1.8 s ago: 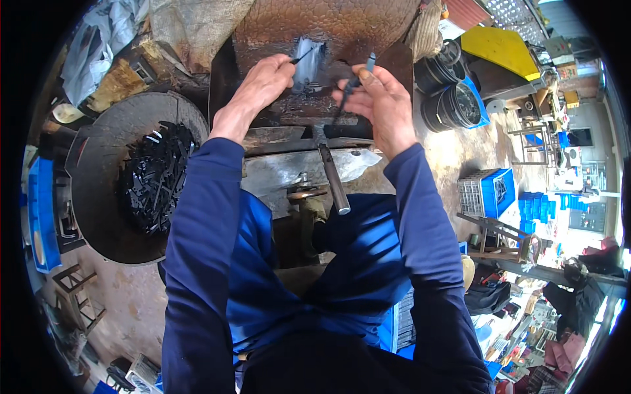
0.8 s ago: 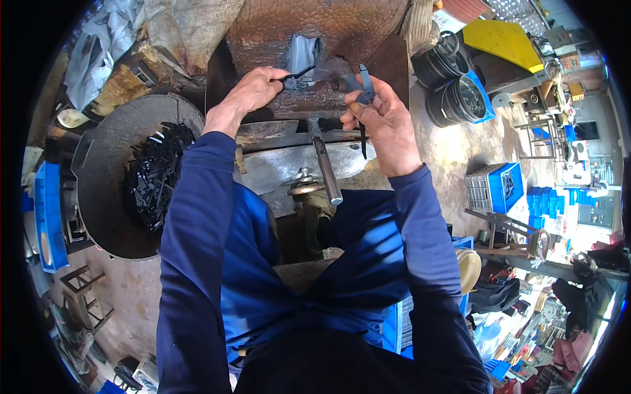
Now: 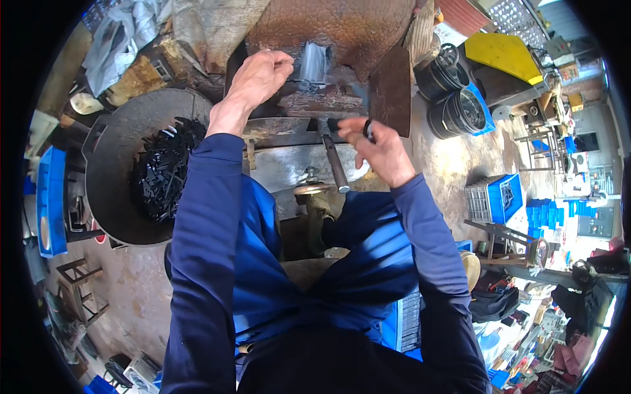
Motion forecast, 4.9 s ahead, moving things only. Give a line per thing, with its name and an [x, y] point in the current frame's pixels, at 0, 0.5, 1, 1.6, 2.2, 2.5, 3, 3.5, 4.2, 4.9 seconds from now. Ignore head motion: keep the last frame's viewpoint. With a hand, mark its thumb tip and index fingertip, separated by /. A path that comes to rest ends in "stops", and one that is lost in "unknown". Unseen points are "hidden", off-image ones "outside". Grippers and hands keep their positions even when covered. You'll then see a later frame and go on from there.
grinder clamp with steel lever handle: [335, 164] [348, 140] [342, 16] [342, 3] hidden hidden hidden hidden hidden hidden
dark metal plier-half blank: [368, 129] [365, 72] [361, 19] [357, 10] hidden hidden hidden hidden hidden hidden
dark metal plier-half blank: hidden hidden hidden hidden hidden hidden hidden hidden [152, 165] [166, 207]
left hand: [287, 66]/[286, 61] [280, 46]/[284, 43] [292, 49]/[295, 47] [304, 56]/[309, 54] [183, 71]/[190, 65] [158, 160]/[159, 156] [177, 173]/[171, 168] [170, 171]/[163, 175] [155, 173]/[157, 175] [164, 214]/[166, 207]
right hand: [349, 142]/[345, 127] [338, 144]/[335, 123] [335, 18]/[339, 17] [332, 9]/[336, 9] [340, 3]/[342, 10] [333, 3]/[335, 7] stops

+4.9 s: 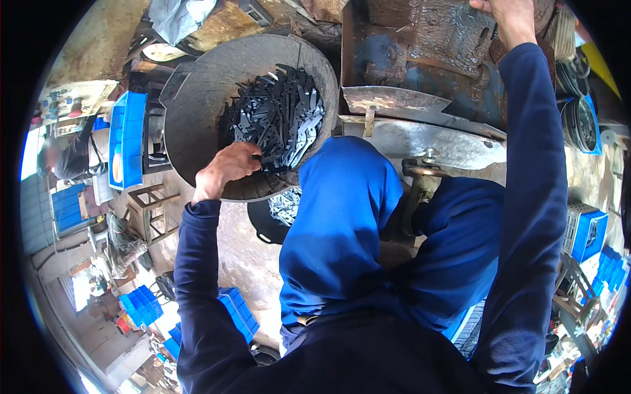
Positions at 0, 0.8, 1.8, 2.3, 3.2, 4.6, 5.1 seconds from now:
grinder clamp with steel lever handle: hidden hidden outside outside outside [471, 168] [471, 168]
dark metal plier-half blank: hidden hidden outside hidden hidden [507, 88] [514, 61]
dark metal plier-half blank: hidden hidden hidden hidden hidden [444, 53] [476, 35]
dark metal plier-half blank: [258, 158] [270, 110] outside outside outside [427, 38] [467, 22]
left hand: [256, 165]/[258, 157] [274, 121]/[279, 112] outside/[450, 10] outside/[424, 7] outside/[432, 4] [423, 46]/[413, 41] [475, 37]/[472, 50]
right hand: outside outside outside outside outside [487, 100]/[479, 89] [501, 40]/[490, 33]

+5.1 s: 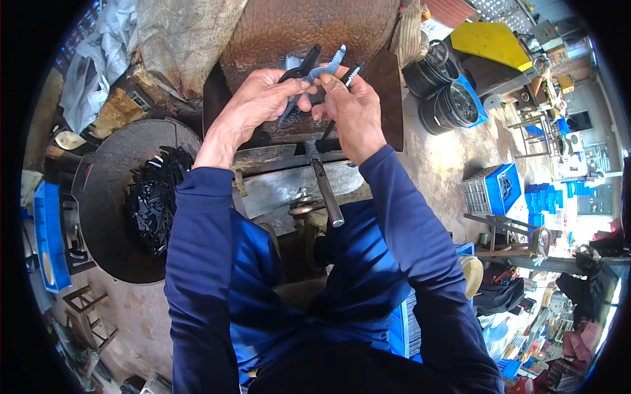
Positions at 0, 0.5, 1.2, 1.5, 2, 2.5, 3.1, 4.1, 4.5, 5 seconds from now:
grinder clamp with steel lever handle: [326, 191] [326, 191] [326, 191] [326, 191] [326, 191] [330, 194] [345, 140] [317, 17] [315, 21] [313, 27]
dark metal plier-half blank: [344, 87] [358, 92] [372, 107] [380, 109] [383, 125] [345, 197] [349, 125] [341, 10] [336, 12] [333, 16]
dark metal plier-half blank: [314, 76] [334, 91] [354, 89] [365, 91] [375, 117] hidden hidden [339, 9] [335, 12] hidden
dark metal plier-half blank: [300, 69] [282, 94] [286, 100] [291, 95] [284, 101] [284, 101] [276, 78] hidden hidden hidden
dark metal plier-half blank: hidden [277, 85] [269, 85] [266, 84] [261, 84] [252, 83] [249, 61] [270, 60] [268, 62] [272, 64]
left hand: [306, 81]/[306, 93] [270, 96]/[271, 104] [275, 106]/[283, 101] [281, 100]/[281, 94] [254, 94]/[248, 90] [251, 95]/[243, 92] [247, 68]/[240, 71] [268, 67]/[261, 71] [268, 70]/[262, 71] [271, 74]/[264, 72]
right hand: [328, 74]/[320, 71] [344, 78]/[335, 79] [374, 77]/[358, 80] [384, 81]/[367, 81] [370, 106]/[359, 108] [338, 194]/[325, 178] [324, 144]/[324, 126] [319, 12]/[317, 12] [312, 10]/[315, 15] [312, 10]/[315, 18]

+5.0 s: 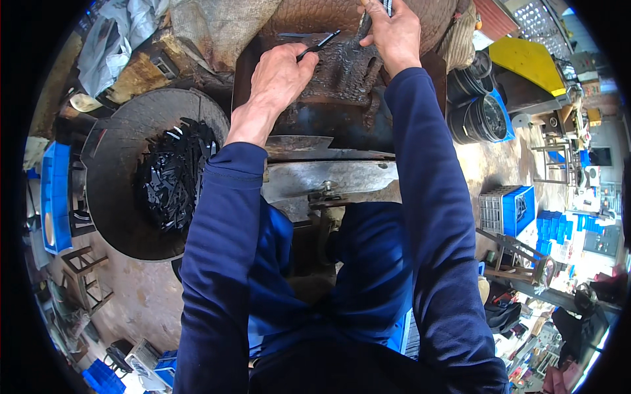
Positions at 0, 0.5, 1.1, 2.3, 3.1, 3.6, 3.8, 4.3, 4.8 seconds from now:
grinder clamp with steel lever handle: [368, 16] [366, 18] [365, 22] [364, 28] [365, 19] [365, 18] [365, 19] [366, 18] [368, 14]
dark metal plier-half blank: [315, 47] [323, 50] [327, 52] [331, 50] [325, 38] [325, 38] [327, 37] [324, 35] [317, 32]
left hand: [313, 57]/[304, 54] [319, 59]/[303, 50] [322, 60]/[311, 53] [326, 62]/[321, 57] [326, 47]/[319, 45] [326, 48]/[321, 48] [327, 49]/[322, 49] [324, 45]/[319, 50] [318, 42]/[312, 47]

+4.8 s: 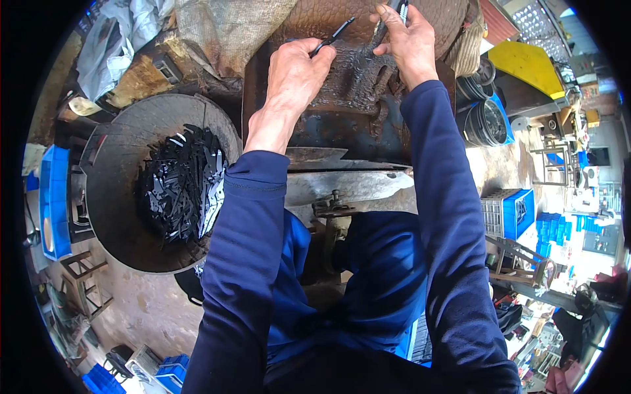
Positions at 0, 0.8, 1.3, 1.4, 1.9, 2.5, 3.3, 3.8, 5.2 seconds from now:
grinder clamp with steel lever handle: [384, 24] [392, 12] [415, 131] [401, 178] [376, 208] [376, 208] [376, 208] [376, 208] [396, 24]
dark metal plier-half blank: [405, 13] [406, 16] [420, 117] [407, 165] [398, 149] [425, 113] [432, 123] [439, 152] [426, 18]
dark metal plier-half blank: hidden hidden hidden hidden [338, 101] [383, 89] [391, 103] [422, 134] hidden
dark metal plier-half blank: [330, 39] [343, 37] [330, 43] [336, 51] [327, 90] [364, 63] [333, 100] [338, 98] hidden
left hand: [331, 51]/[324, 55] [341, 45]/[335, 48] [328, 56]/[321, 54] [332, 61]/[324, 58] [321, 96]/[316, 90] [361, 81]/[362, 93] [318, 103]/[327, 98] [316, 82]/[314, 76] [349, 53]/[335, 46]
right hand: [383, 7]/[384, 9] [379, 10]/[380, 10] [388, 131]/[389, 118] [383, 170]/[383, 154] [379, 162]/[374, 151] [409, 95]/[404, 89] [427, 100]/[416, 99] [440, 122]/[429, 129] [394, 9]/[396, 11]

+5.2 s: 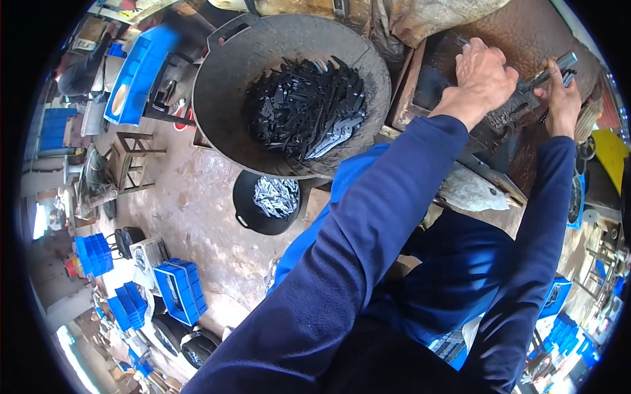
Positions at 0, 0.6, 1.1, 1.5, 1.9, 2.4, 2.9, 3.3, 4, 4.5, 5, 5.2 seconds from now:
dark metal plier-half blank: [568, 80] [566, 71] [563, 70] [563, 69] [563, 71] [564, 71] [562, 69] [563, 70] [562, 69] [562, 67] [561, 75] [562, 73]
dark metal plier-half blanks: hidden hidden hidden hidden hidden [315, 88] [317, 84] [322, 98] [306, 88] [406, 26] [533, 72] [528, 74]
left hand: [511, 75]/[500, 64] [464, 41]/[459, 42] [336, 140]/[326, 123] [334, 138]/[327, 117] [329, 130]/[322, 111] [312, 100]/[314, 97] [313, 95]/[313, 91] [314, 99]/[314, 96] [300, 81]/[308, 83] [405, 39]/[416, 44] [532, 79]/[529, 92] [517, 79]/[514, 90]

